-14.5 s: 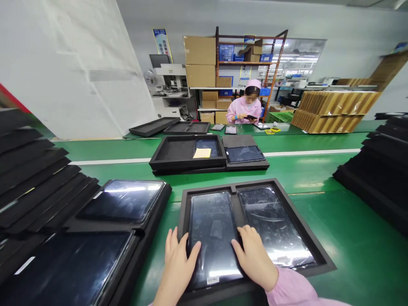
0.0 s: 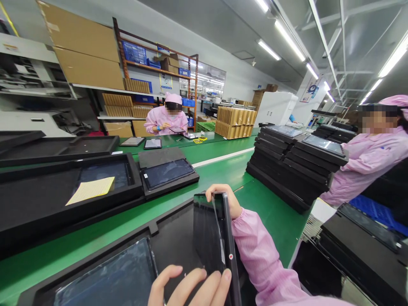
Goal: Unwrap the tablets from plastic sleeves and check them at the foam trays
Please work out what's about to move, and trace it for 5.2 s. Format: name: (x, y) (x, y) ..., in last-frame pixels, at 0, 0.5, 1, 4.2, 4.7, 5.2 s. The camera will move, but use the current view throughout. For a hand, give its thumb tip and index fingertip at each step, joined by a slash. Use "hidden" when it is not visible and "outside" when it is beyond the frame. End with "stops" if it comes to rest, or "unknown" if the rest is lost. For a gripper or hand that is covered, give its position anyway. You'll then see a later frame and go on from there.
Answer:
black tablet in clear plastic sleeve: (214, 251) (215, 247) (216, 246) (228, 236) (230, 230) (230, 228)
right hand: (209, 198)/(210, 202) (208, 199)/(210, 202) (209, 200)/(212, 203) (238, 188)/(223, 195) (239, 185)/(226, 192) (242, 186)/(226, 192)

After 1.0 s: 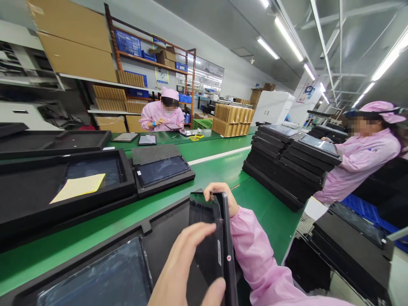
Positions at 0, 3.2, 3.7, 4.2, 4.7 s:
black tablet in clear plastic sleeve: (212, 247) (224, 235) (226, 230) (226, 227) (227, 226)
left hand: (214, 269)/(212, 231) (232, 220)/(229, 196) (232, 217)/(230, 195) (235, 217)/(232, 193) (235, 215)/(233, 194)
right hand: (205, 199)/(207, 201) (235, 187)/(219, 193) (236, 183)/(222, 191) stops

